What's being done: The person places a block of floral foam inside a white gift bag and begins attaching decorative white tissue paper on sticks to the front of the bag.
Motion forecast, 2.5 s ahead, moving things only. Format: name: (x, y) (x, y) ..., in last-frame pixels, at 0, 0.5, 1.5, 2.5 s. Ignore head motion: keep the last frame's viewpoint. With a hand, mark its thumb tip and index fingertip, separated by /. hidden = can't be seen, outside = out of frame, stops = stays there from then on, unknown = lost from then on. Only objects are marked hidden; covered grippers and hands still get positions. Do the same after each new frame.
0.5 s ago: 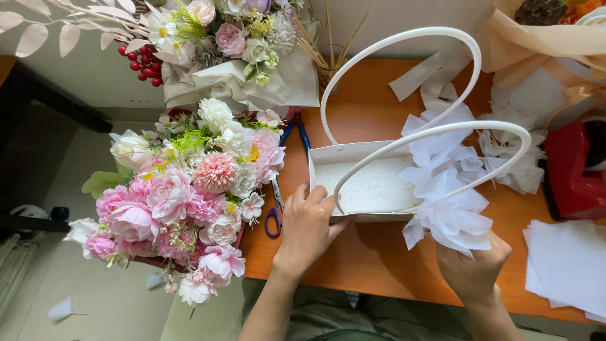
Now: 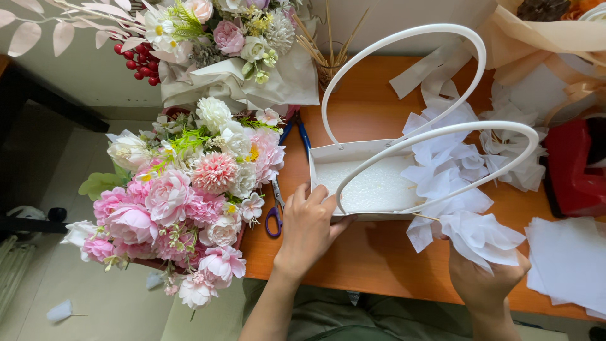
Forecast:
white tissue paper on a stick: (480, 239) (416, 232) (419, 201) (441, 219)
right hand: (461, 226)/(465, 250) (417, 218)/(415, 219) (430, 214)/(421, 219) (439, 218)/(438, 222)

